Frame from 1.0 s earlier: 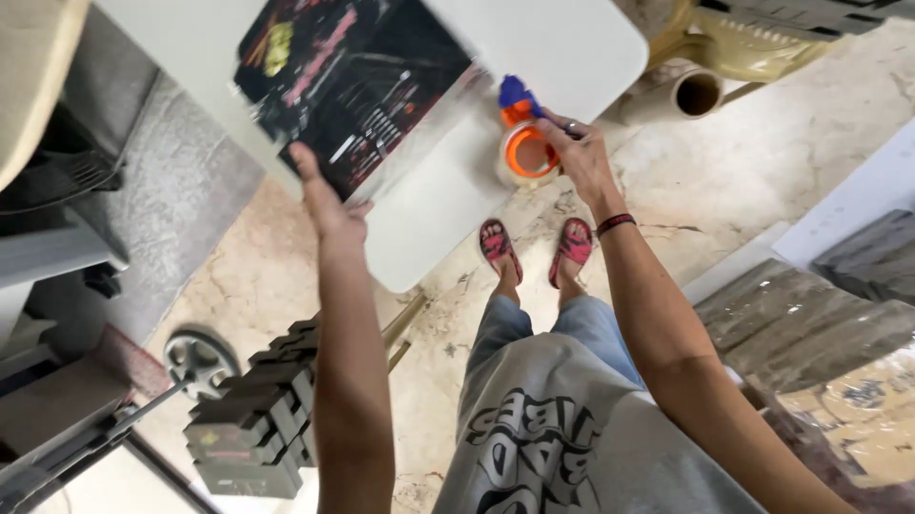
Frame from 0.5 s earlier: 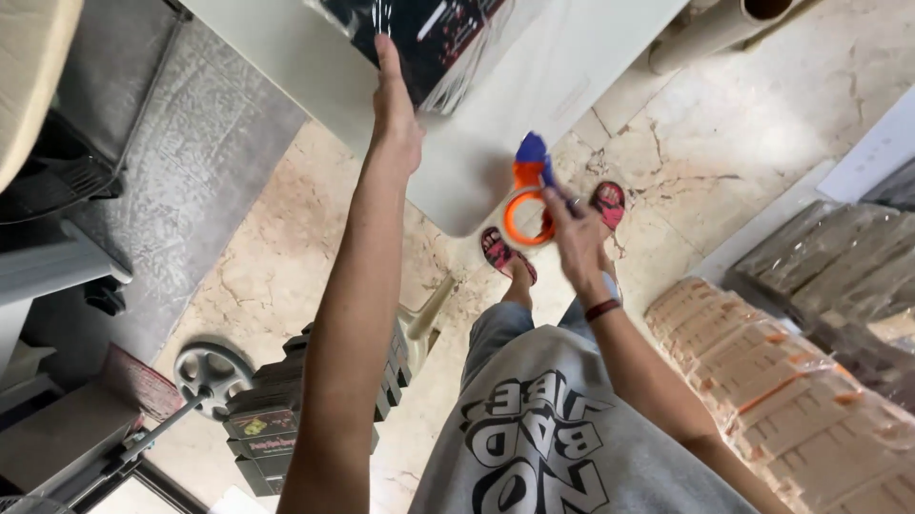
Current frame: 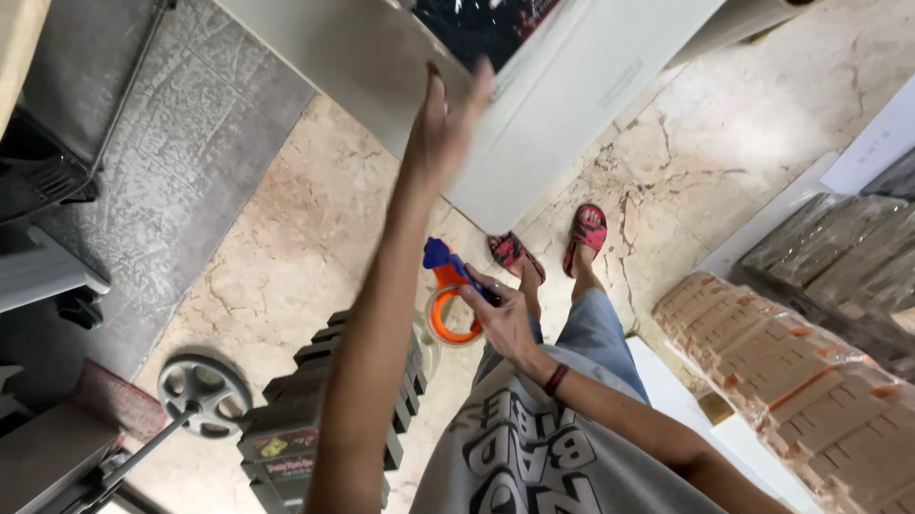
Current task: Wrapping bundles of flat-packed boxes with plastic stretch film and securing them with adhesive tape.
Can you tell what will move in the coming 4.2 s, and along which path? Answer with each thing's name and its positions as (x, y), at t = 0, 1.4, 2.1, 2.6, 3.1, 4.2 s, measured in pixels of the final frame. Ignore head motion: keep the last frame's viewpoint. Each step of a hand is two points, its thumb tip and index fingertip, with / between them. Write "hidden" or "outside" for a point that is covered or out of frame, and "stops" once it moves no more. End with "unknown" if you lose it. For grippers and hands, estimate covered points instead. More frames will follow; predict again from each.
film-wrapped bundle of black flat boxes: (483, 23) outside outside stops
orange and blue tape dispenser: (453, 296) (579, 295) (509, 147) outside outside outside
left hand: (481, 90)/(437, 72) (432, 28)/(436, 32) (458, 164)/(468, 150) (355, 137)/(358, 130) (417, 80)/(434, 83) outside/(443, 39)
right hand: (463, 292)/(466, 269) (572, 267)/(583, 280) (560, 156)/(510, 138) outside outside outside

